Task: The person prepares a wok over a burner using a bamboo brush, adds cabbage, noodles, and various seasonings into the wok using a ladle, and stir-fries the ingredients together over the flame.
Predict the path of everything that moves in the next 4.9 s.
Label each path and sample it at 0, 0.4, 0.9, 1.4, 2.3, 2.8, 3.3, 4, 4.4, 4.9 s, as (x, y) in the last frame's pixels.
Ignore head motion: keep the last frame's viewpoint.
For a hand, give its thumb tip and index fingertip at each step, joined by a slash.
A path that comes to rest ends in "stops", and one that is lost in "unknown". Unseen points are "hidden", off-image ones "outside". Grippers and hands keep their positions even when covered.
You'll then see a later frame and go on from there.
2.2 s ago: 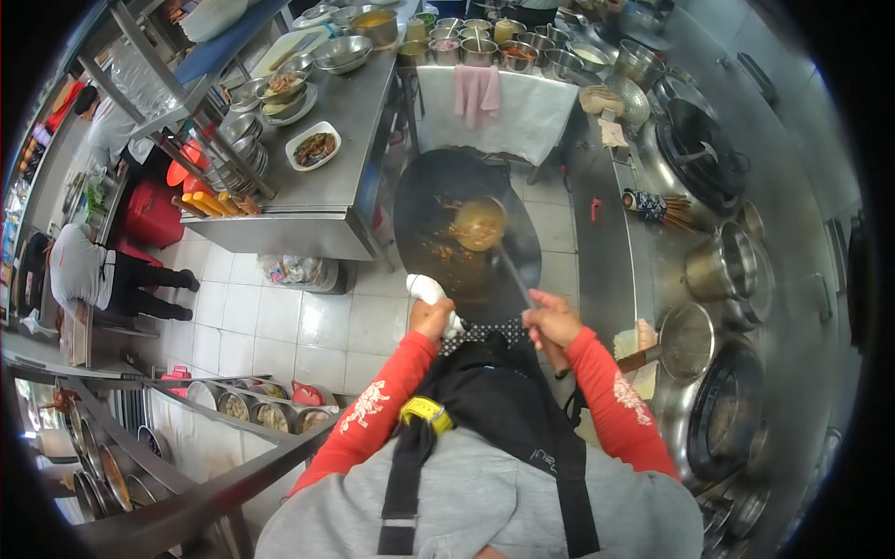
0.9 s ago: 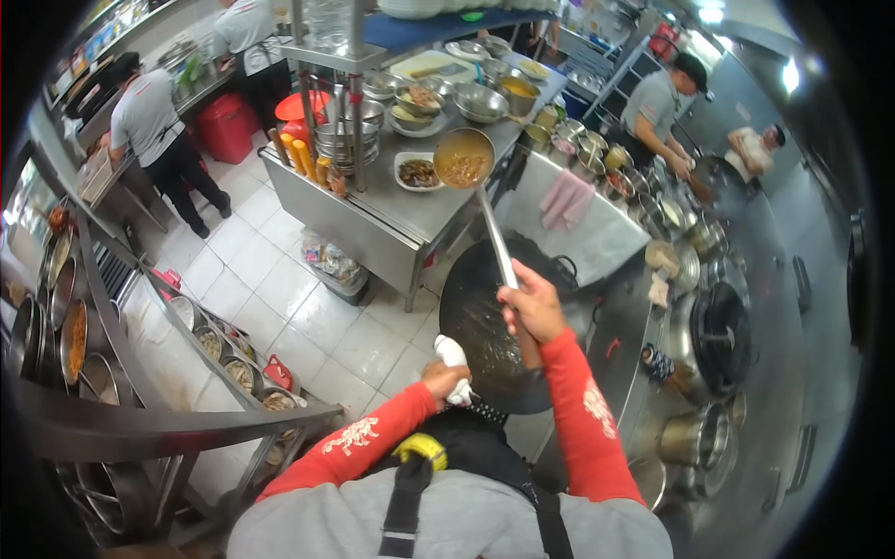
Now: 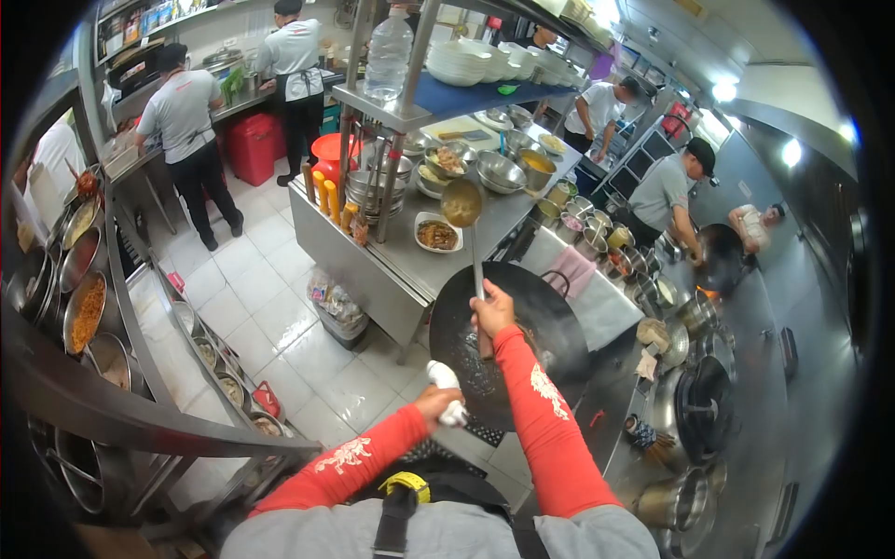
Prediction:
black wok: (509, 347) (557, 342) (692, 483) outside outside stops
long metal ladle with wooden grip: (474, 252) (660, 307) hidden hidden hidden outside outside outside outside outside
white cloth: (446, 387) (491, 382) (644, 500) outside outside (615, 558) outside outside (598, 551) outside
left hand: (462, 397)/(461, 396) (506, 401)/(505, 396) (643, 509)/(641, 509) outside outside outside outside outside outside outside
right hand: (471, 301)/(485, 279) (661, 380)/(665, 355) unknown

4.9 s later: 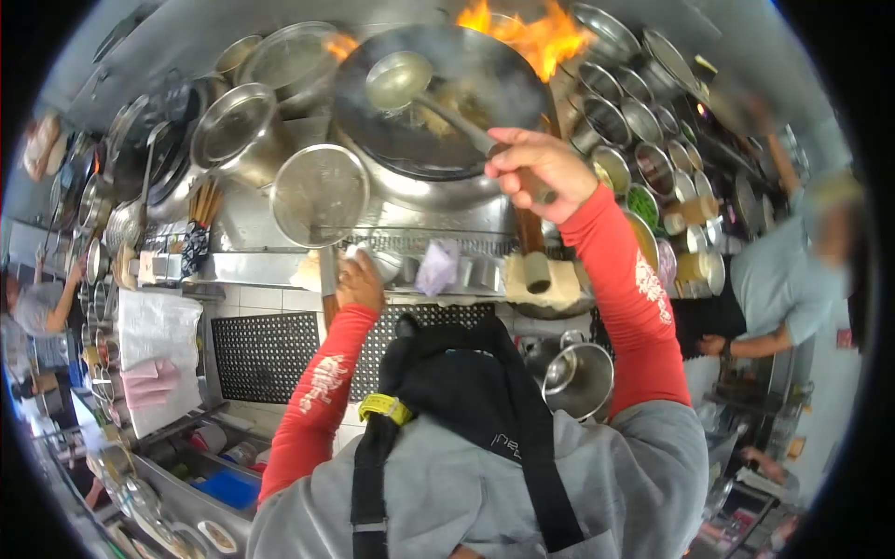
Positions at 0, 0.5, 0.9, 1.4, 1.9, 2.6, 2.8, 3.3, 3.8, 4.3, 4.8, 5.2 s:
long metal ladle with wooden grip: (454, 122) (553, 135) (563, 124) (494, 136) (530, 123) (518, 134) (514, 144) (523, 144) (518, 130) (523, 146) (522, 136) (524, 144)
white cloth: (359, 261) (374, 271) stops
bamboo wok brush: (533, 252) (537, 233) (506, 241) (394, 108) (432, 115) (407, 94) (442, 125) (454, 91) (407, 60) (426, 53) (427, 117) (392, 116)
left hand: (376, 287)/(355, 252) (551, 290)/(545, 255) (466, 274)/(477, 252) (376, 151)/(362, 122) (413, 137)/(426, 117) (382, 119)/(401, 97) (418, 131)/(435, 113) (436, 114)/(447, 97) (395, 89)/(400, 61) (407, 69)/(407, 56) (414, 143)/(419, 118) (384, 138)/(383, 113)
right hand: (498, 160)/(492, 136) (611, 257)/(609, 211) (596, 220)/(597, 178) (554, 200)/(544, 183) (604, 190)/(595, 166) (607, 197)/(594, 177) (608, 194)/(593, 185) (615, 197)/(600, 182) (614, 207)/(605, 180) (632, 210)/(637, 204) (583, 210)/(587, 189) (556, 262)/(559, 250)

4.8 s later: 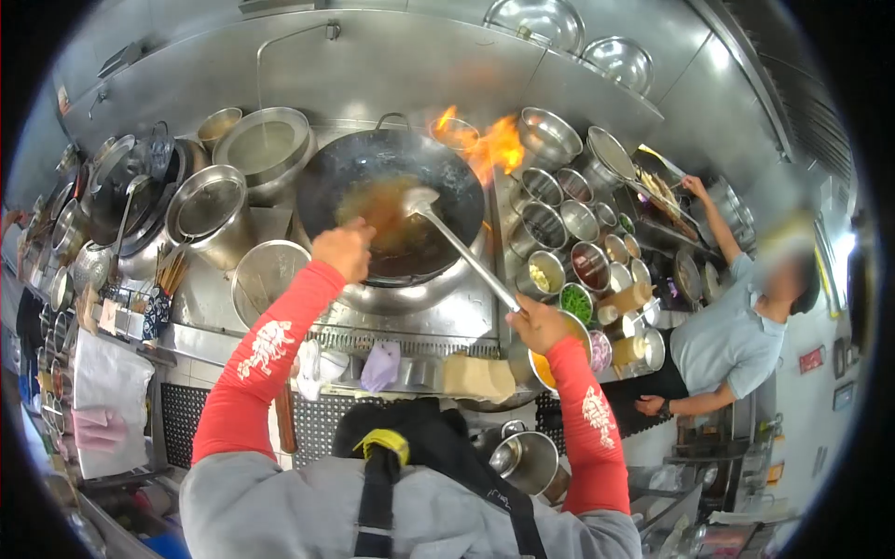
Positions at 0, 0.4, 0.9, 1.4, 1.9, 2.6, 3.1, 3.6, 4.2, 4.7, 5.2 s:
long metal ladle with wooden grip: (461, 249) (463, 256) (497, 351) (476, 373) stops
white cloth: (319, 366) (319, 366) (319, 366) (319, 366) (327, 356) (302, 359) (305, 368) (327, 347) (345, 272) (338, 259) (340, 257)
bamboo wok brush: (378, 231) (345, 230) (350, 252) (406, 243) (456, 237) (403, 231) (352, 167) (364, 214) (351, 233) (357, 240) (404, 218)
left hand: (364, 256)/(370, 233) (338, 250)/(339, 226) (344, 262)/(336, 235) (362, 265)/(342, 229) (340, 369)/(322, 333) (303, 361)/(303, 339) (287, 360)/(329, 349) (322, 327)/(347, 325) (361, 264)/(368, 273) (345, 256)/(346, 267) (347, 257)/(350, 271)
right hand: (511, 318)/(516, 298) (488, 364)/(492, 353) (474, 438)/(479, 442) (477, 390)/(492, 375) (496, 246)/(495, 220) (435, 219)/(427, 211) (362, 187)/(372, 175) (373, 198)/(377, 183) (376, 240)/(380, 223) (380, 247)/(376, 227) (417, 220)/(423, 216)

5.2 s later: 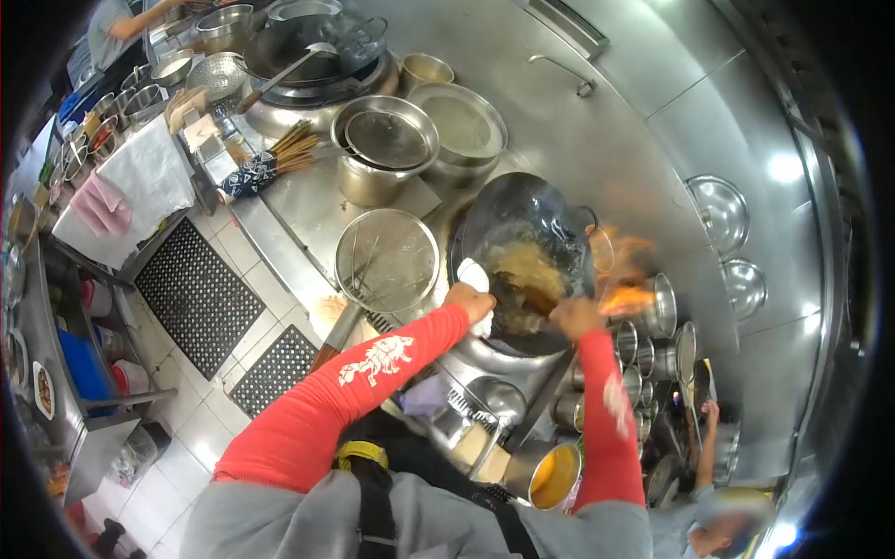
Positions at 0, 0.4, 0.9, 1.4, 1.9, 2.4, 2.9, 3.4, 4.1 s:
black wok: (523, 260) (524, 261) (523, 263) (524, 262) (517, 263) (514, 259) (513, 270) (517, 263) (561, 278)
white cloth: (475, 291) (475, 291) (473, 290) (474, 286) (471, 285) (457, 274) (449, 289) (466, 268) (523, 294)
bamboo wok brush: (543, 302) (520, 320) (575, 290) (527, 332) (570, 265) (548, 329) (584, 354) (570, 379) (591, 352)
left hand: (489, 301)/(476, 310) (486, 300)/(478, 308) (486, 298)/(475, 306) (484, 295)/(475, 305) (484, 293)/(480, 297) (473, 288)/(469, 290) (468, 302)/(463, 303) (479, 296)/(472, 286) (515, 331)/(511, 287)
right hand: (553, 313)/(556, 312) (534, 349)/(540, 332) (581, 311)/(588, 294) (541, 370)/(550, 349) (573, 288)/(578, 283) (558, 369)/(568, 360) (586, 385)/(590, 381) (573, 415)/(581, 413) (592, 382)/(603, 381)

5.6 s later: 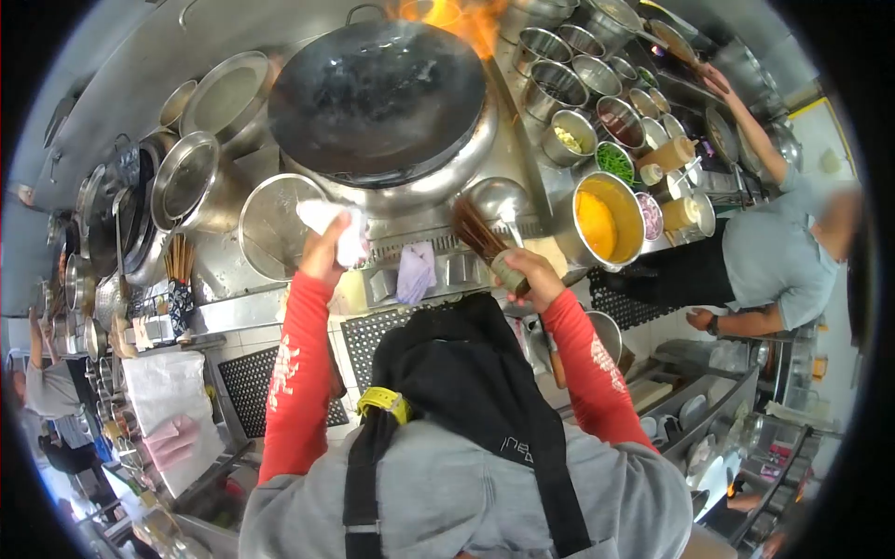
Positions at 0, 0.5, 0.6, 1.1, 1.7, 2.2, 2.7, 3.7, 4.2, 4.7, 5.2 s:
long metal ladle with wooden grip: (515, 238) (525, 251) (527, 253) (609, 65) (561, 1) outside (449, 95) (431, 150) stops
white cloth: (337, 229) (348, 283) stops
left hand: (343, 218)/(355, 215) (359, 311)/(335, 269) (360, 312)/(336, 270) (363, 316)/(337, 272) (366, 316)/(336, 273) (364, 316)/(336, 271) (360, 310)/(338, 279) (266, 408)/(248, 402) (301, 432)/(286, 426) (332, 393)/(325, 395) (342, 391)/(332, 388)
right hand: (511, 258)/(502, 250) (518, 268)/(532, 251) (527, 305)/(547, 287) (600, 156)/(618, 119) (573, 9)/(575, 12) (630, 19)/(623, 15) (497, 194)/(497, 155) (666, 144)/(665, 139) (654, 215)/(649, 201) (645, 219)/(641, 203) (650, 213)/(648, 203)

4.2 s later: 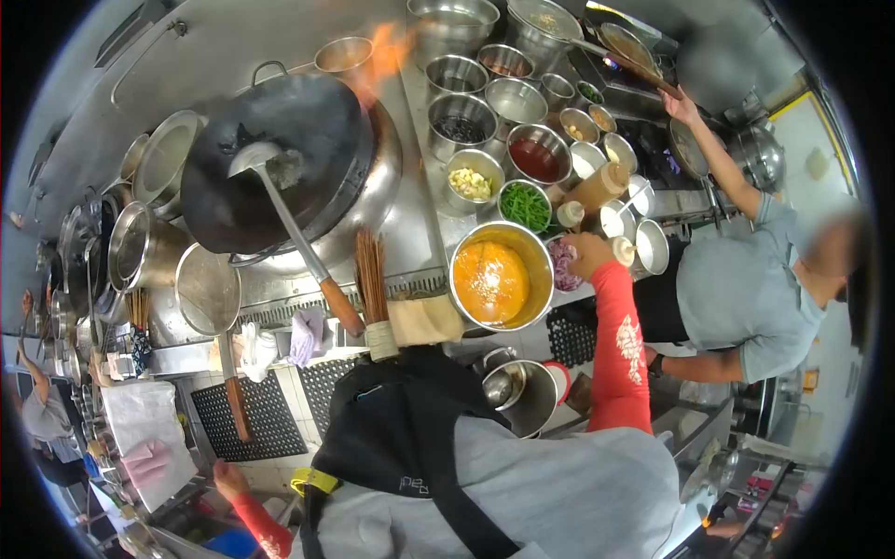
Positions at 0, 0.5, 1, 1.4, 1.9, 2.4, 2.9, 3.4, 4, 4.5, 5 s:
long metal ladle with wooden grip: (289, 226) (289, 226) (289, 226) (289, 226) (289, 226) (289, 226) hidden hidden (261, 221) (294, 224) (294, 224)
handful of chopped red onion: hidden hidden (562, 258) (587, 253) (316, 135) (260, 184) stops
metal dish of raw meat and vegetables: hidden hidden hidden hidden hidden outside outside outside outside (148, 517) (118, 399)
left hand: (229, 465)/(219, 458) (250, 435)/(246, 435) (266, 431)/(260, 428) (283, 443)/(282, 440) (309, 477)/(303, 473) (285, 537)/(282, 535) outside outside outside (171, 541)/(170, 536) (131, 448)/(130, 445)
right hand: (570, 263)/(565, 247) (562, 267)/(556, 250) (567, 260)/(566, 249) (584, 255)/(584, 244) (312, 108)/(309, 94) (251, 88)/(252, 85) (181, 257)/(181, 248) (176, 244)/(173, 235) (200, 381)/(208, 381) (393, 366)/(402, 352) (401, 371)/(411, 359)

